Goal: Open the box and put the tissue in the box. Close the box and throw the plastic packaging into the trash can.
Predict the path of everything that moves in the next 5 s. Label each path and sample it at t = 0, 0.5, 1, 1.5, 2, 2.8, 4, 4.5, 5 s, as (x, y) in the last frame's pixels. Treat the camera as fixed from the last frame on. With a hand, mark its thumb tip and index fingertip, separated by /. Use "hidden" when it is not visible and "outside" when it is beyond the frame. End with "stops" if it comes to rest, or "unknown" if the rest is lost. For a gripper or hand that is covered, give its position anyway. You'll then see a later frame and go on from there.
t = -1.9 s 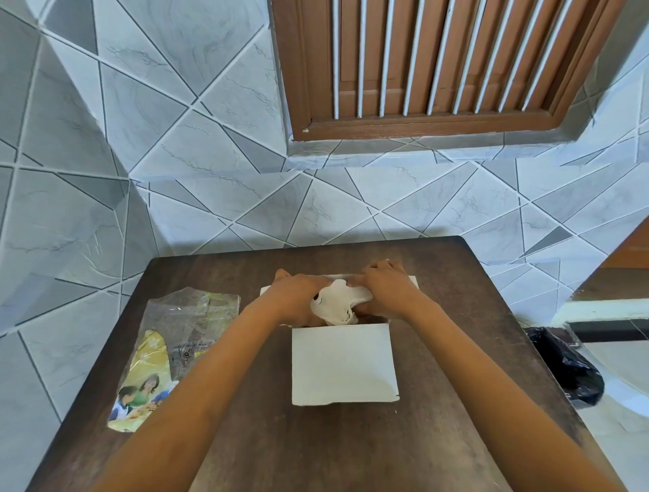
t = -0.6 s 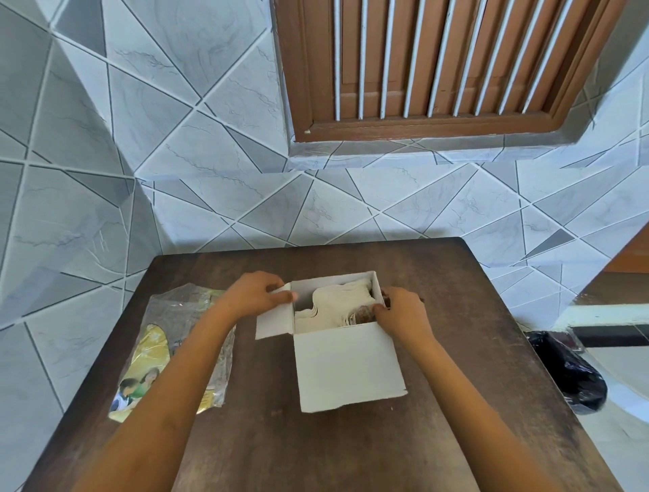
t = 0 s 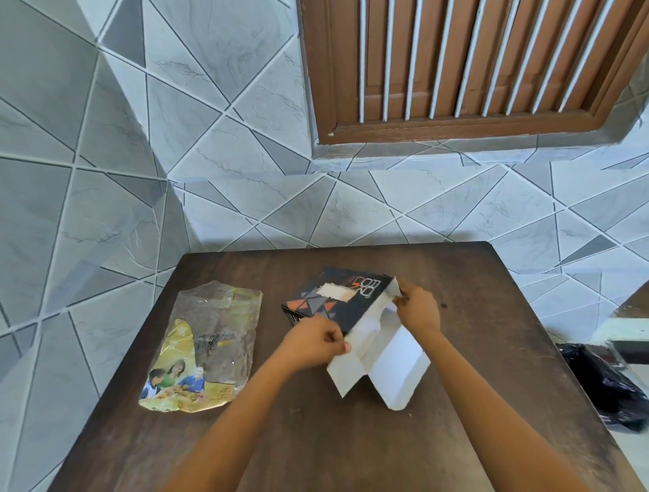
black and orange cardboard box: (343, 310) (357, 327) (347, 321) (346, 320) (344, 315) (345, 315) (347, 313) (344, 314) (342, 309)
left hand: (348, 346)/(339, 350) (335, 353)/(334, 308) (344, 346)/(325, 306) (325, 342)/(323, 302) (324, 339)/(317, 303) (325, 338)/(318, 304) (324, 338)/(315, 305) (323, 338)/(315, 305) (302, 334)/(306, 319)
right hand: (398, 297)/(393, 284) (410, 319)/(411, 292) (373, 339)/(387, 292) (396, 346)/(391, 296) (387, 316)/(393, 304) (401, 345)/(415, 292) (396, 306)/(399, 294) (377, 316)/(390, 293) (379, 340)/(378, 321)

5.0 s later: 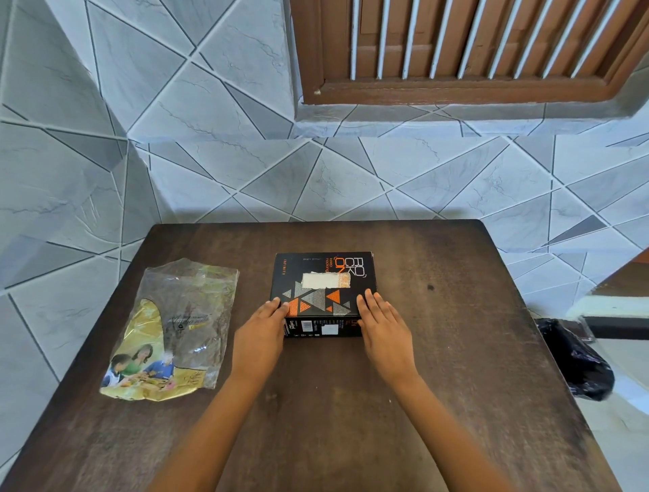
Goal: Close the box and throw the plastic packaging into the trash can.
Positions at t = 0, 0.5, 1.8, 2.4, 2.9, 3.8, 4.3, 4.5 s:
black and orange cardboard box: (323, 292) (325, 249) (328, 239) stops
clear and yellow plastic packaging: (172, 331) (172, 331) (178, 351) (255, 328) (285, 345) (317, 345) (399, 348) (478, 368)
left hand: (280, 320)/(285, 303) (294, 280)/(289, 245) (148, 333)/(122, 320) (240, 306)/(247, 300) (283, 335)/(296, 336) (312, 327)/(316, 324) (398, 354)/(397, 322) (462, 361)/(475, 348)
right hand: (362, 326)/(362, 305) (347, 268)/(354, 240) (202, 347)/(216, 315) (257, 344)/(250, 328) (278, 356)/(292, 304) (323, 363)/(327, 324) (407, 360)/(412, 334) (490, 376)/(488, 351)

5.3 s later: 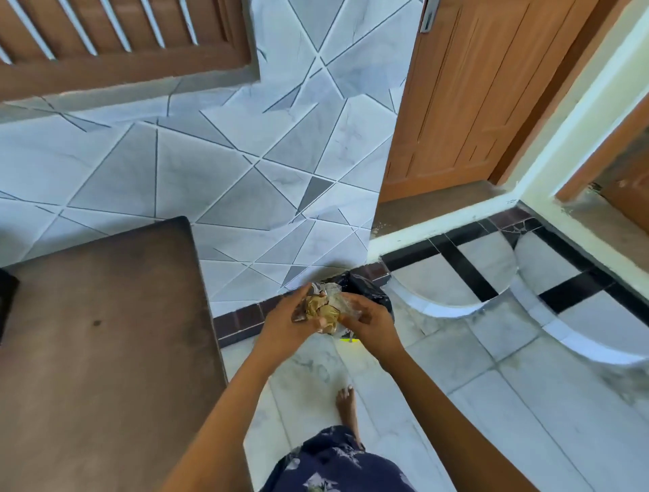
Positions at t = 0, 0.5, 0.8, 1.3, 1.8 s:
clear and yellow plastic packaging: (326, 307) (367, 277) (363, 284) (348, 311) (352, 310)
left hand: (327, 323)/(316, 286) (359, 275)/(350, 265) (362, 284)/(360, 281) (346, 311)/(344, 312) (349, 310)/(348, 310)
right hand: (338, 317)/(337, 297) (379, 294)/(378, 273) (373, 295)/(371, 284) (351, 312)/(350, 313) (357, 316)/(357, 310)

